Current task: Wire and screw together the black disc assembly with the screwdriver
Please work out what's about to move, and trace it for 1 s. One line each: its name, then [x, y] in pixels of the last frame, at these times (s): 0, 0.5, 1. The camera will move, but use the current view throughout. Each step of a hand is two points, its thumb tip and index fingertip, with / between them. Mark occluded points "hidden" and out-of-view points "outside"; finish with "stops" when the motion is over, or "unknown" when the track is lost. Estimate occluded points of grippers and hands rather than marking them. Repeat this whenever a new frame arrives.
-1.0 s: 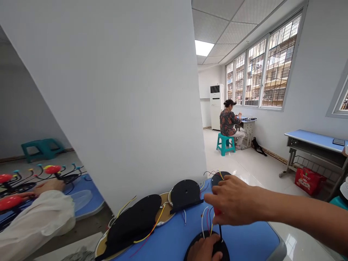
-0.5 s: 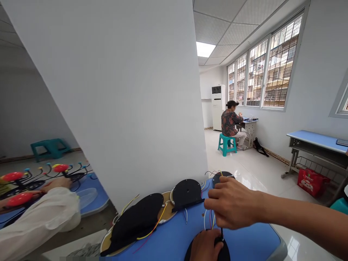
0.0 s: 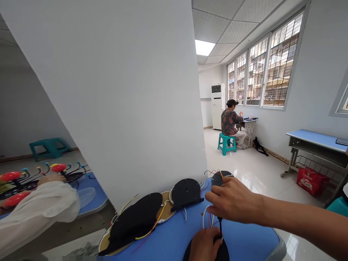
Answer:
right hand: [211, 210]/[212, 206] [214, 208]/[215, 205] [219, 206]/[214, 208]

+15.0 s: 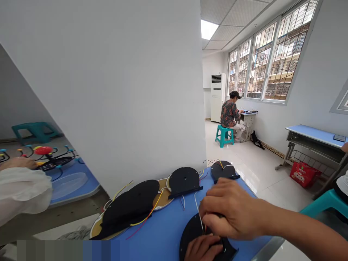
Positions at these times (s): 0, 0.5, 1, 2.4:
right hand: [200, 222]/[211, 228] [214, 226]/[221, 216] [221, 225]/[217, 228] [221, 229]/[220, 236]

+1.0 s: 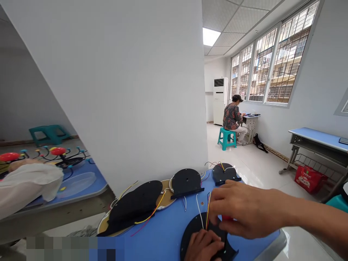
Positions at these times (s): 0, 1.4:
left hand: outside/[222, 246] [228, 256]/[229, 246]
right hand: [220, 224]/[216, 227] [220, 228]/[219, 234]

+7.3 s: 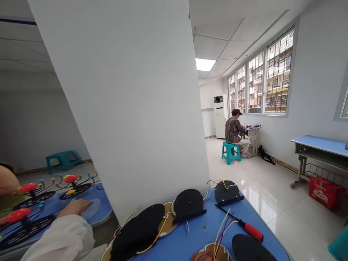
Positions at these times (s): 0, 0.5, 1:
black disc cover: [252, 250] [252, 250] [208, 217]
brown disc with wires: hidden [166, 202] [154, 215]

